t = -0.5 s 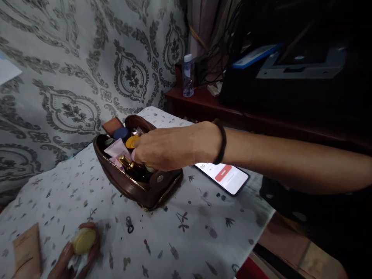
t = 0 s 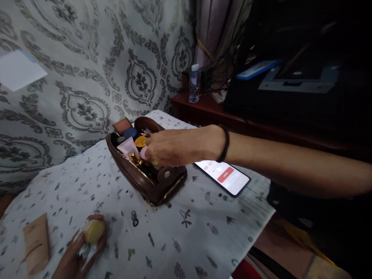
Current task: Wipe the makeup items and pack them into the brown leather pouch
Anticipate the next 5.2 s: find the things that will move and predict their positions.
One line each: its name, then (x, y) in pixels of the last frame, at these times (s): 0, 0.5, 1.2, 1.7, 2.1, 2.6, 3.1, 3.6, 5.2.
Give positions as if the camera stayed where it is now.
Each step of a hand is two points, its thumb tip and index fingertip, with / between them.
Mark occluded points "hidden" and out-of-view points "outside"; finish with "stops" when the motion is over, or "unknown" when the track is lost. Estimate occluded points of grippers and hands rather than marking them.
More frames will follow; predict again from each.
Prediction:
small jar with yellow lid: hidden (103, 236) (117, 256) (115, 263) (114, 264) (115, 261) (115, 248) (114, 263) (147, 164)
white wipe: hidden (94, 255) (104, 274) outside outside outside (110, 262) outside (109, 255)
right hand: (154, 160)/(162, 166) (117, 238)/(118, 228) (150, 168)/(150, 159) (159, 176)/(151, 163) (153, 171)/(148, 163) (146, 167)/(151, 164) outside/(103, 236) (115, 277)/(99, 262) (151, 169)/(146, 166)

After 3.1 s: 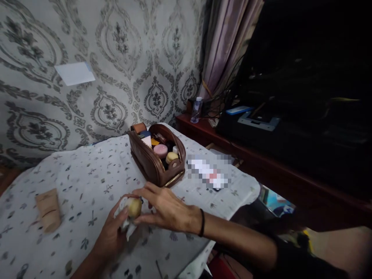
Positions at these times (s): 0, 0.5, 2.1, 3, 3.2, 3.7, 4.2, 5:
small jar with yellow lid: (134, 208) (134, 215) (161, 156) hidden hidden hidden (161, 157) (161, 157)
white wipe: (126, 219) (126, 228) (131, 209) (156, 146) (154, 145) (154, 145) (154, 139) (68, 180)
left hand: (129, 205)/(132, 196) (127, 198)/(137, 201) (136, 196)/(136, 204) (151, 146)/(150, 147) (151, 146)/(153, 150) (153, 149)/(155, 151) (156, 145)/(159, 143) (89, 186)/(88, 183)
right hand: (133, 223)/(130, 194) (138, 219)/(126, 209) (164, 159)/(160, 158) (165, 157)/(162, 156) (165, 156)/(162, 155) (164, 157)/(162, 156) (175, 152)/(170, 154) (166, 149)/(163, 151)

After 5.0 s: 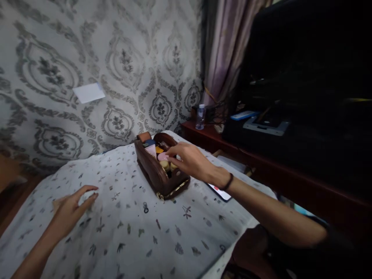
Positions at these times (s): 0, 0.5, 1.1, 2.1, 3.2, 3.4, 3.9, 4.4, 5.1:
white wipe: (80, 186) (24, 214) (71, 208) (126, 202) (102, 201) (106, 202) (117, 205) (129, 208) (94, 218)
beige cosmetic tube: (59, 204) (59, 204) (74, 217) (113, 206) (109, 209) (105, 214) (103, 221) (91, 227) (100, 232)
left hand: (98, 192)/(97, 190) (30, 209)/(33, 204) (81, 208)/(76, 200) (127, 214)/(132, 201) (102, 199)/(105, 200) (98, 199)/(101, 203) (99, 200)/(101, 211) (131, 210)/(129, 208) (95, 220)/(93, 221)
right hand: (168, 158)/(166, 159) (129, 221)/(126, 223) (114, 236)/(111, 227) (128, 215)/(130, 206) (131, 211)/(128, 205) (131, 212)/(126, 204) (123, 216)/(130, 208) (129, 215)/(128, 212) (127, 222)/(128, 215)

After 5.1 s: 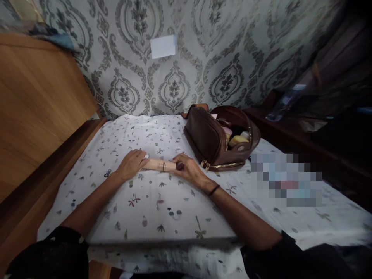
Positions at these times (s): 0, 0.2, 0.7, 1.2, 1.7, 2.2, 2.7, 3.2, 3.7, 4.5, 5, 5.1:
white wipe: (146, 157) (140, 158) (140, 160) (141, 162) (141, 164) (185, 173) (147, 174) (134, 178) (177, 174) (147, 158) (171, 163) (169, 156)
beige cosmetic tube: (157, 165) (157, 165) (156, 170) (168, 175) (164, 175) (156, 173) (167, 177) (162, 176) (145, 177) (164, 156) (175, 164) (173, 168)
left hand: (147, 159)/(144, 160) (142, 155)/(139, 159) (140, 163)/(137, 166) (160, 173)/(158, 172) (143, 164)/(140, 168) (188, 181)/(186, 176) (148, 178)/(146, 174) (137, 170)/(131, 176) (179, 180)/(174, 175) (148, 146)/(143, 157) (172, 170)/(175, 164) (169, 166)/(171, 160)
right hand: (171, 171)/(173, 167) (171, 171)/(173, 166) (172, 175)/(173, 171) (170, 183)/(171, 173) (181, 186)/(181, 173) (184, 184)/(190, 178) (183, 186)/(186, 178) (182, 183)/(181, 176) (174, 186)/(178, 180) (176, 147)/(177, 147) (175, 150)/(172, 155) (173, 152)/(169, 156)

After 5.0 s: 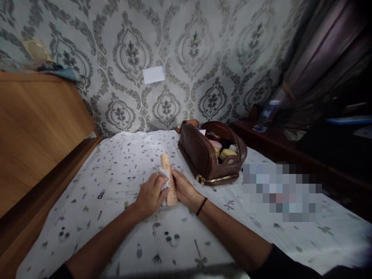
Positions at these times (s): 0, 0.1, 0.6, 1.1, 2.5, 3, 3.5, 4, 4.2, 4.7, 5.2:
white wipe: (164, 180) (163, 172) (148, 178) (140, 184) (146, 188) (147, 189) (146, 187) (145, 185) (145, 185) (145, 182) (146, 182)
beige cosmetic tube: (169, 181) (167, 185) (167, 194) (161, 201) (168, 200) (168, 201) (171, 205) (168, 198) stops
left hand: (167, 187)/(169, 181) (163, 183)/(165, 177) (150, 170)/(153, 170) (147, 165)/(144, 178) (150, 172)/(144, 184) (149, 173)/(143, 185) (149, 174)/(148, 186) (146, 171)/(147, 182) (146, 172)/(147, 182) (149, 173)/(152, 174) (150, 175)/(155, 175)
right hand: (168, 166)/(166, 171) (166, 169)/(163, 173) (154, 185)/(158, 191) (149, 202)/(148, 197) (155, 202)/(158, 200) (156, 205)/(157, 198) (163, 198)/(153, 188) (156, 196)/(158, 200) (157, 193)/(162, 200) (158, 195)/(159, 193) (159, 188)/(157, 193)

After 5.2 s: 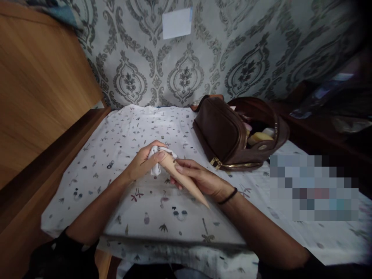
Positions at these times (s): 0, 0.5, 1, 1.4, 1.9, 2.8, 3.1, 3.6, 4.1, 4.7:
white wipe: (158, 158) (159, 158) (158, 159) (162, 159) (163, 161) (179, 180) (163, 182) (153, 162) (190, 169) (141, 181)
beige cosmetic tube: (183, 178) (186, 177) (187, 181) (188, 176) (179, 174) (188, 158) (182, 167) (173, 173) (172, 174) (170, 176)
left hand: (165, 151)/(168, 152) (165, 151)/(166, 153) (165, 155)/(167, 153) (165, 154)/(167, 146) (165, 151)/(165, 147) (183, 174)/(176, 177) (169, 177)/(166, 177) (148, 158)/(146, 163) (190, 176)/(185, 169) (148, 185)/(148, 186)
right hand: (175, 167)/(170, 170) (179, 160)/(167, 172) (176, 164)/(166, 175) (179, 157)/(166, 169) (177, 154)/(170, 161) (189, 148)/(194, 141) (199, 142)/(195, 139) (194, 163)/(193, 157) (194, 172)/(195, 162) (194, 168)/(192, 161)

